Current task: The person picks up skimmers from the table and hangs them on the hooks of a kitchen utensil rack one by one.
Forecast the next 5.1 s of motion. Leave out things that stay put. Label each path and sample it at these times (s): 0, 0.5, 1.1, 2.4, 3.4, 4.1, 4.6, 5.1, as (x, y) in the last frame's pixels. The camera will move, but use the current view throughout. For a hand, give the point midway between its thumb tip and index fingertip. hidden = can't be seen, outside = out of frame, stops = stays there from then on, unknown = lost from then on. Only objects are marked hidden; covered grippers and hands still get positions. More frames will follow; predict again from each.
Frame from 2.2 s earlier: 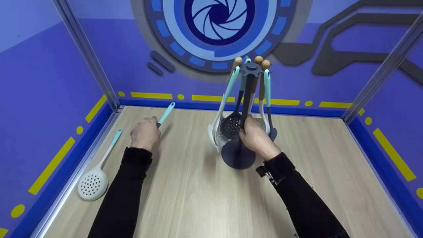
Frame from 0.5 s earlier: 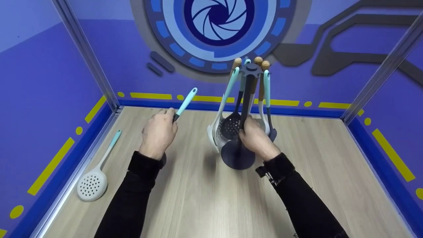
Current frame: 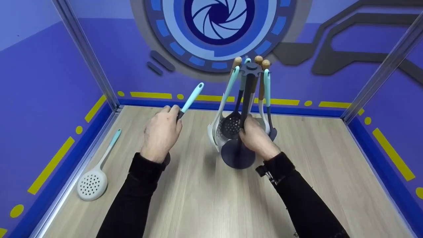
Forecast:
dark gray skimmer with teal handle: (178, 117) (183, 116) (187, 116) (197, 116) (209, 117) (213, 117) (215, 116) (218, 116)
left hand: (182, 119) (187, 118) (191, 117) (201, 118) (213, 119) (216, 117) (218, 117) (221, 117)

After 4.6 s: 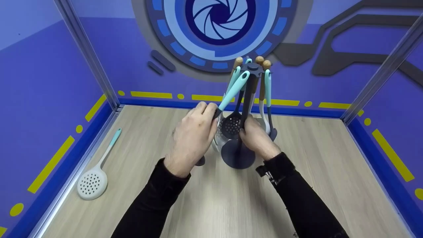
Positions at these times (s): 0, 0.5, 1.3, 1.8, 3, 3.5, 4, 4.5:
dark gray skimmer with teal handle: (215, 116) (218, 116) (222, 117) (224, 117) (228, 117) stops
left hand: (219, 117) (222, 117) (225, 116) (228, 115) (230, 116) (227, 117) (218, 118) (207, 119)

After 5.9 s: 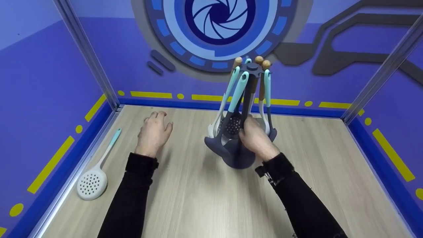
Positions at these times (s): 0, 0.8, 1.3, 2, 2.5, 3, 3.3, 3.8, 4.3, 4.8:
white skimmer with teal handle: (100, 163) (100, 163) (100, 163) (100, 163) (100, 161) (102, 161) (103, 161) (106, 159) (113, 156) (120, 150)
left hand: (172, 121) (151, 126) (143, 132) (129, 140) (120, 148) (118, 149) (117, 152) (121, 151) (128, 149) (134, 144)

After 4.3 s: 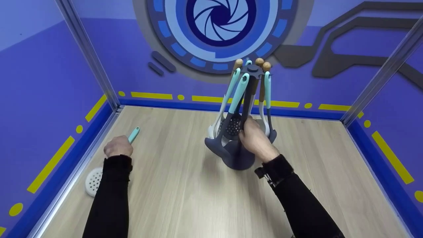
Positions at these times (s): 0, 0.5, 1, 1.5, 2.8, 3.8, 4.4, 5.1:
white skimmer with teal handle: (114, 156) (120, 150) (126, 146) (132, 141) (153, 132) (168, 130) (180, 131) (195, 138)
left hand: (128, 149) (134, 144) (138, 141) (142, 137) (160, 126) (175, 126) (186, 128) (201, 134)

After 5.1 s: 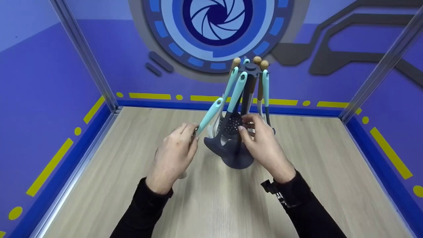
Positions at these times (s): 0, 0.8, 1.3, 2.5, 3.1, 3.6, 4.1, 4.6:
white skimmer with teal handle: (194, 138) (212, 143) (221, 143) (245, 132) (250, 127) (252, 124) (253, 122) (253, 120)
left hand: (200, 134) (217, 140) (226, 142) (220, 139) (214, 136) (207, 133) (204, 133) (200, 133)
right hand: (243, 125) (238, 126) (236, 129) (253, 115) (258, 106) (259, 103) stops

